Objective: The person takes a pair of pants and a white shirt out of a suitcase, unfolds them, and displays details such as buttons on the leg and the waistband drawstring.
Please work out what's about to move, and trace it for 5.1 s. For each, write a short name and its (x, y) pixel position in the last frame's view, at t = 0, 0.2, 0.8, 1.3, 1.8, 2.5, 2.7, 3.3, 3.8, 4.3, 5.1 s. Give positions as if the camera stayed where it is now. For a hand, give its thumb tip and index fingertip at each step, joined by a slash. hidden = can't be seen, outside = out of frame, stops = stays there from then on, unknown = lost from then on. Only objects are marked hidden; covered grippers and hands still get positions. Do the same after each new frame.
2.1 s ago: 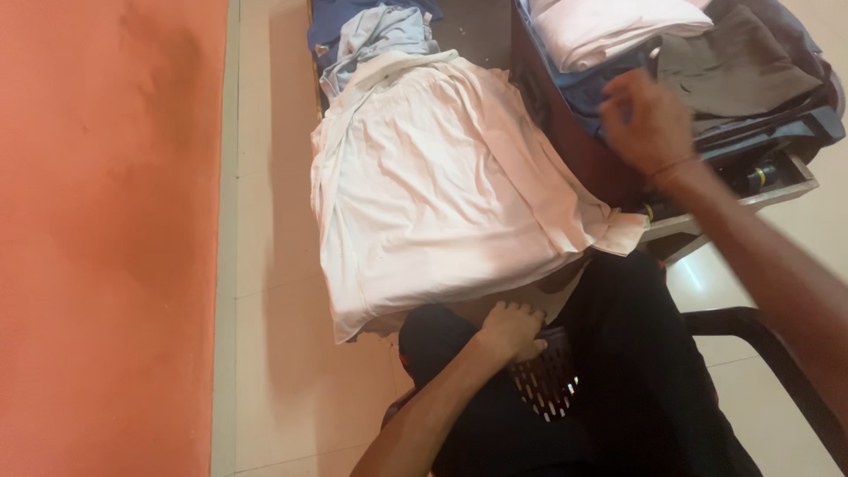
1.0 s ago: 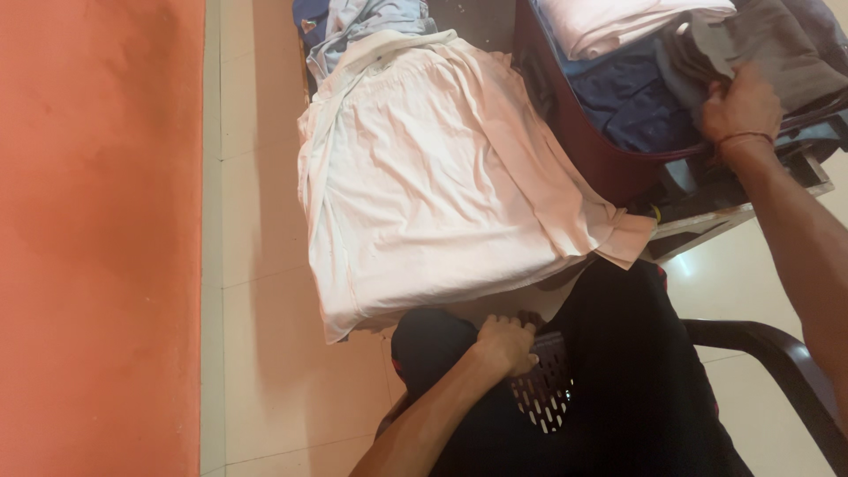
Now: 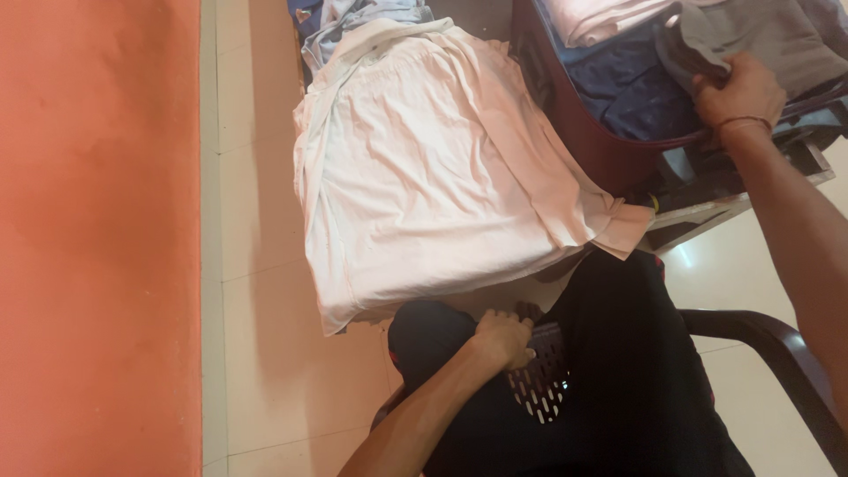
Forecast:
grey-brown drawstring pants: (763, 40) (758, 35) (739, 30) (635, 91) (441, 231) (450, 224) (457, 227) (463, 228) (472, 230) (457, 191) (438, 148)
left hand: (533, 357)/(524, 327) (530, 358)/(523, 327) (535, 354)/(527, 324) (585, 323)/(575, 304) (422, 234)/(430, 208) (413, 240)/(399, 236) (413, 245)/(388, 245) (420, 235)/(421, 232) (406, 235)/(398, 226) (424, 223)/(420, 215) (429, 249)/(414, 240)
right hand: (702, 82)/(726, 63) (724, 71)/(744, 68) (765, 69)/(793, 43) (704, 67)/(730, 44) (496, 230)/(482, 210) (486, 238)/(474, 234) (499, 262)/(479, 249) (506, 269)/(493, 247) (502, 217)/(499, 206) (471, 108)/(464, 101) (451, 39)/(446, 22)

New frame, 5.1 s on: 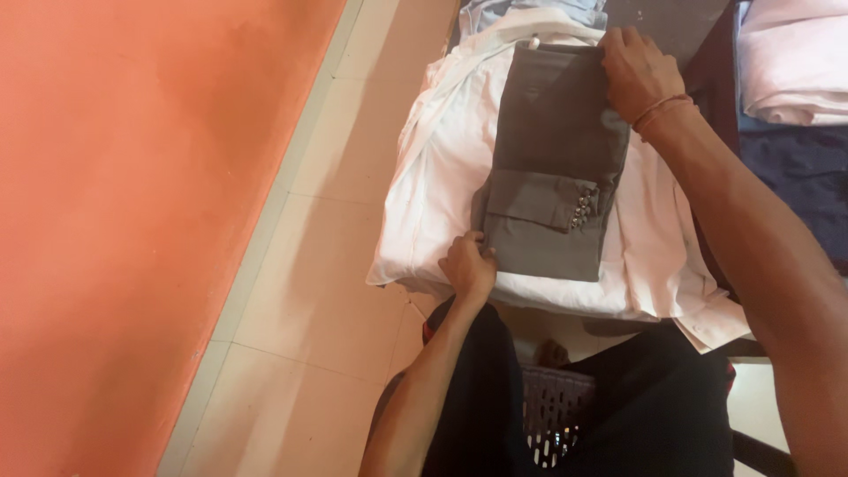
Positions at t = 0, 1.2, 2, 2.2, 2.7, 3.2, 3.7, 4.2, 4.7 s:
grey-brown drawstring pants: (553, 162) (575, 129) (569, 126) (570, 127) (564, 126) (569, 119) (569, 165) (577, 203) (572, 228)
left hand: (490, 251)/(479, 237) (521, 206)/(524, 195) (552, 218)/(553, 206) (552, 219)/(555, 207) (553, 223)/(556, 209) (554, 219)/(555, 214) (495, 271)/(533, 267) (529, 313)/(520, 299) (528, 322)/(510, 300)
right hand: (608, 69)/(612, 52) (612, 40)/(616, 23) (564, 175)/(570, 131) (571, 168)/(574, 139) (586, 118)/(592, 110) (614, 112)/(611, 97) (618, 265)/(605, 248) (595, 363)/(587, 337) (623, 355)/(630, 346)

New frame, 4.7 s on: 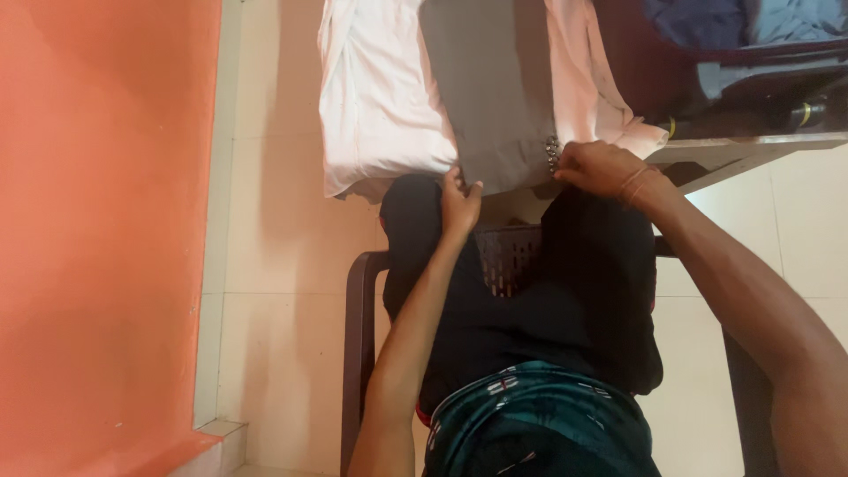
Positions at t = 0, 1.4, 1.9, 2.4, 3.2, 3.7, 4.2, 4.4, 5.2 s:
grey-brown drawstring pants: (493, 73) (485, 54) (485, 68) (487, 77) (489, 77) (490, 75) (487, 75) (488, 75) (480, 42)
left hand: (479, 182)/(459, 168) (509, 186)/(509, 155) (522, 188)/(521, 158) (519, 178)/(516, 159) (517, 179)/(519, 165) (515, 180)/(520, 165) (516, 181)/(521, 165) (516, 181)/(521, 166) (481, 147)/(475, 136)
right hand: (559, 174)/(566, 167) (536, 160)/(545, 155) (538, 157)/(545, 151) (536, 163)/(542, 146) (535, 154)/(538, 165) (536, 149)/(537, 161) (536, 144)/(541, 157) (536, 142)/(538, 151) (552, 127)/(544, 143)

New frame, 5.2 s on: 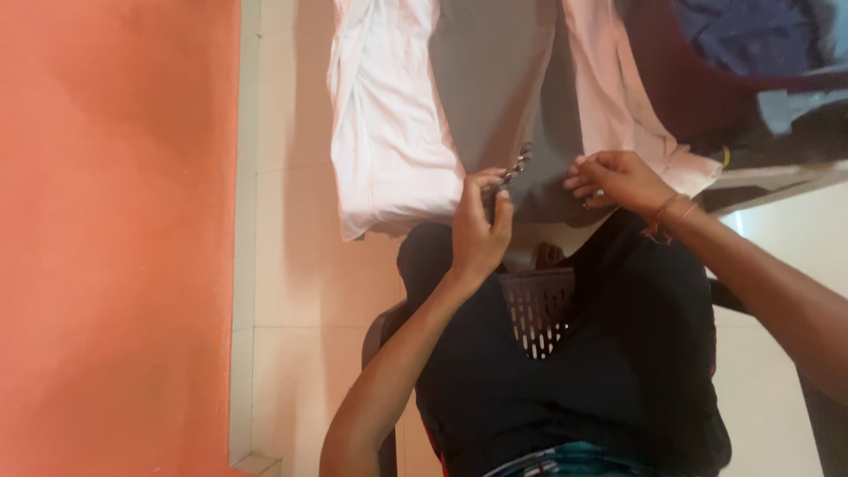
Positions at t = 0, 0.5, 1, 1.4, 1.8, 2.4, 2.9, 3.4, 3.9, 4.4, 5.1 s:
grey-brown drawstring pants: (501, 82) (493, 60) (497, 56) (499, 57) (508, 59) (488, 55) (475, 46) (469, 66) (462, 69) (453, 81) (453, 89)
left hand: (505, 192)/(498, 180) (486, 189)/(482, 177) (454, 174)/(454, 168) (399, 192)/(401, 182) (392, 212)/(394, 201) (364, 232)/(369, 223) (397, 219)/(371, 207) (406, 218)/(419, 212) (417, 250)/(420, 257) (413, 248)/(414, 251) (386, 246)/(380, 245)
right hand: (582, 161)/(573, 176) (565, 84)/(562, 101) outside outside outside outside (485, 149)/(471, 121) (601, 254)/(582, 222) (622, 261)/(604, 217) (622, 248)/(598, 215) (612, 221)/(620, 193)

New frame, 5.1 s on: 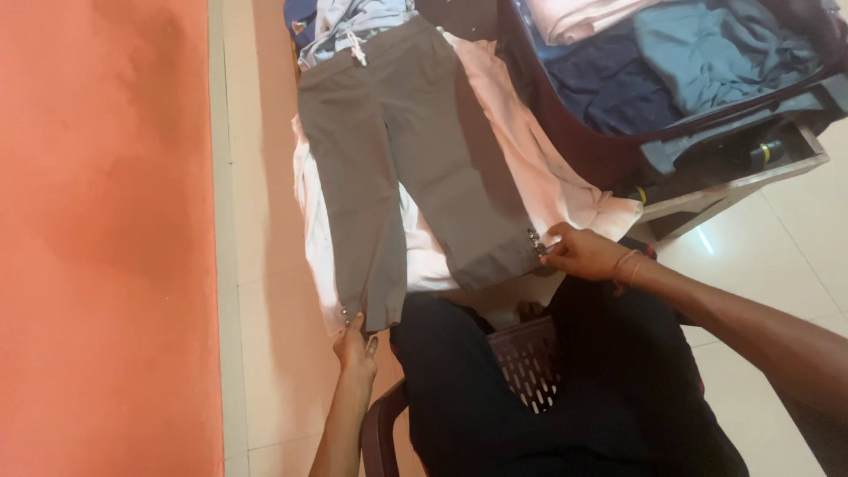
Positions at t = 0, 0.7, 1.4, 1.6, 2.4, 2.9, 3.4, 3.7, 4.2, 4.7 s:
grey-brown drawstring pants: (404, 162) (417, 159) (415, 112) (435, 145) (504, 265) (496, 296) (484, 287) (484, 287) (484, 265) (484, 268)
left hand: (360, 315)/(356, 315) (374, 294)/(372, 289) (302, 242)/(299, 227) (338, 307)/(327, 281) outside outside outside (388, 208)/(374, 190) (419, 186)/(418, 180) (424, 191)/(422, 189)
right hand: (545, 262)/(550, 235) (542, 248)/(544, 238) (579, 89)/(566, 91) (632, 131)/(612, 141) (808, 374)/(783, 383) (710, 431)/(710, 399) (526, 368)/(515, 352) (454, 265)/(450, 261) (440, 188)/(436, 180) (434, 190)/(433, 181)

